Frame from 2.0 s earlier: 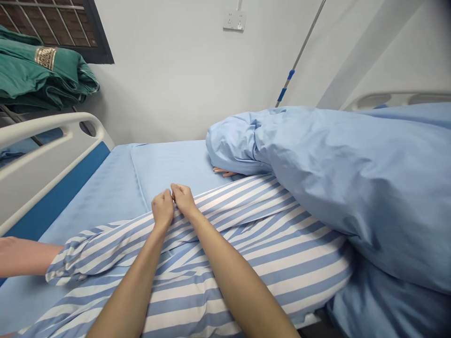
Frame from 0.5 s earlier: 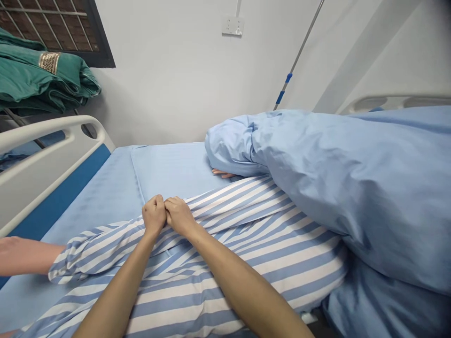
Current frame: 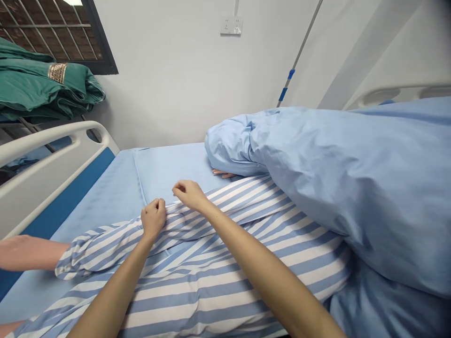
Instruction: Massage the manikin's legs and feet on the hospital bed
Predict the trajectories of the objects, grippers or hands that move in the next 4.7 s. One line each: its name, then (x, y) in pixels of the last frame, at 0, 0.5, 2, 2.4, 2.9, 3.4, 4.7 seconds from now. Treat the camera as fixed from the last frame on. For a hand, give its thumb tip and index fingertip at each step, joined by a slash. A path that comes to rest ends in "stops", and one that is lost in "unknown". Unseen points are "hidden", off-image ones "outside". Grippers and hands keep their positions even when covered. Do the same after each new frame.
left hand: (162, 200)/(161, 212) (162, 201)/(162, 212) (165, 203)/(163, 213) (184, 180)/(183, 191) (190, 189)/(193, 197) (193, 189)/(193, 199) (206, 177)/(211, 184)
right hand: (174, 194)/(172, 197) (175, 218)/(175, 218) (180, 193)/(188, 201) (193, 184)/(197, 196) (191, 183)/(196, 193) (196, 184)/(200, 195) (211, 172)/(213, 183)

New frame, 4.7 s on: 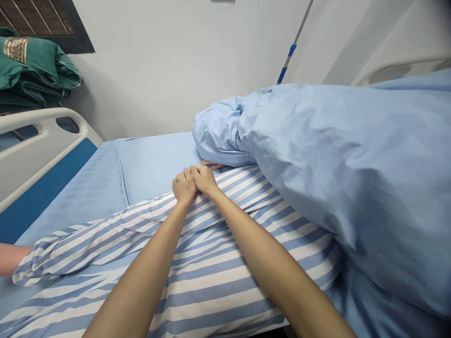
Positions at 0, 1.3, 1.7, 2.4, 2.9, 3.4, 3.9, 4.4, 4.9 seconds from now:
right hand: (190, 163)/(192, 175) (207, 158)/(208, 170) (215, 152)/(217, 163) (222, 152)/(223, 164) (232, 141)/(230, 153) (226, 156)/(225, 167) (224, 156)/(227, 167) (173, 165)/(178, 175) (66, 215)/(74, 227)

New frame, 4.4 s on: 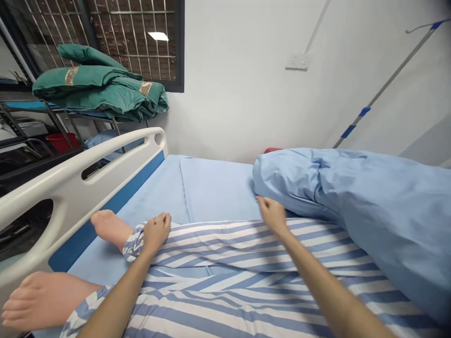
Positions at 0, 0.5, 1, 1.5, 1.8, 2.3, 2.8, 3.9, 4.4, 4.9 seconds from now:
left hand: (168, 215)/(168, 223) (167, 220)/(169, 221) (174, 202)/(172, 212) (175, 210)/(176, 218) (178, 210)/(175, 220) (185, 202)/(184, 212) (188, 208)/(187, 218) (199, 208)/(199, 218) (200, 208)/(201, 218) (211, 204)/(210, 214)
right hand: (258, 198)/(261, 209) (167, 212)/(169, 224) (179, 203)/(177, 216) (173, 205)/(174, 217) (181, 208)/(183, 221) (190, 203)/(188, 216) (189, 201)/(190, 214) (205, 201)/(206, 212) (206, 206)/(205, 219) (218, 202)/(217, 213)

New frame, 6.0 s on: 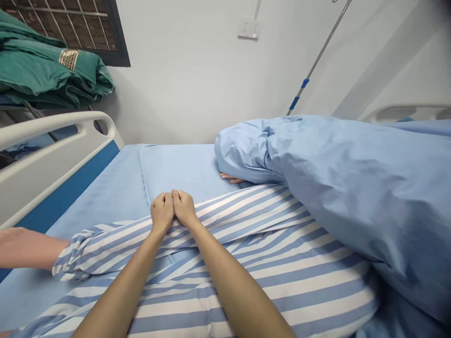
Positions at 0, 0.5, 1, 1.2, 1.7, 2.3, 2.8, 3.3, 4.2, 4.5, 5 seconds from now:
left hand: (169, 193)/(171, 203) (177, 191)/(177, 202) (180, 192)/(180, 203) (183, 192)/(182, 202) (197, 185)/(199, 193) (202, 189)/(202, 199) (212, 183)/(213, 192) (214, 186)/(214, 193) (233, 180)/(235, 188) (229, 184)/(232, 192) (233, 185)/(234, 194)
right hand: (174, 189)/(172, 202) (181, 185)/(182, 196) (187, 184)/(188, 197) (192, 184)/(192, 198) (206, 176)/(206, 187) (206, 180)/(205, 192) (219, 175)/(218, 188) (219, 173)/(220, 186) (239, 170)/(240, 180) (238, 171)/(237, 181) (240, 176)/(240, 187)

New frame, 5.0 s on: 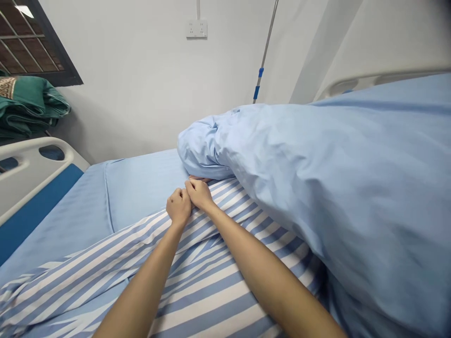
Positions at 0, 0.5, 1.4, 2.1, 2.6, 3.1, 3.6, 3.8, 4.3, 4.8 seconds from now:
left hand: (183, 192)/(187, 200) (192, 174)/(196, 181) (197, 178)/(201, 184) (204, 177)/(207, 186) (206, 179)/(209, 187) (59, 237)/(54, 254) (52, 258)/(55, 269) (45, 256)/(58, 260) (38, 253)/(56, 257) (48, 249)/(68, 251)
right hand: (188, 182)/(191, 193) (197, 173)/(197, 183) (203, 172)/(200, 182) (209, 168)/(208, 178) (210, 171)/(212, 181) (209, 171)/(213, 181) (189, 179)/(191, 187) (92, 212)/(102, 224) (38, 249)/(43, 264) (48, 242)/(53, 255)

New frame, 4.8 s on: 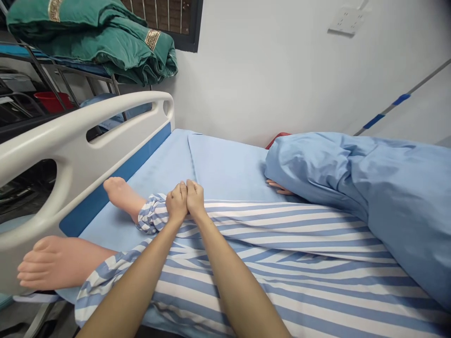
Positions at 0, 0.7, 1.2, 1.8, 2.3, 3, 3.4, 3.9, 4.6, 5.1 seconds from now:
left hand: (183, 186)/(186, 193) (198, 186)/(197, 198) (200, 186)/(203, 197) (205, 187)/(205, 198) (222, 182)/(224, 193) (224, 187)/(225, 196) (232, 185)/(231, 195) (241, 187)/(241, 196) (246, 190)/(245, 200) (266, 189)/(266, 199)
right hand: (188, 182)/(188, 192) (201, 183)/(201, 195) (206, 181)/(206, 192) (220, 185)/(220, 198) (231, 182)/(230, 193) (235, 184)/(234, 195) (241, 183)/(238, 195) (249, 181)/(248, 191) (271, 182)/(267, 195) (277, 181)/(274, 191)

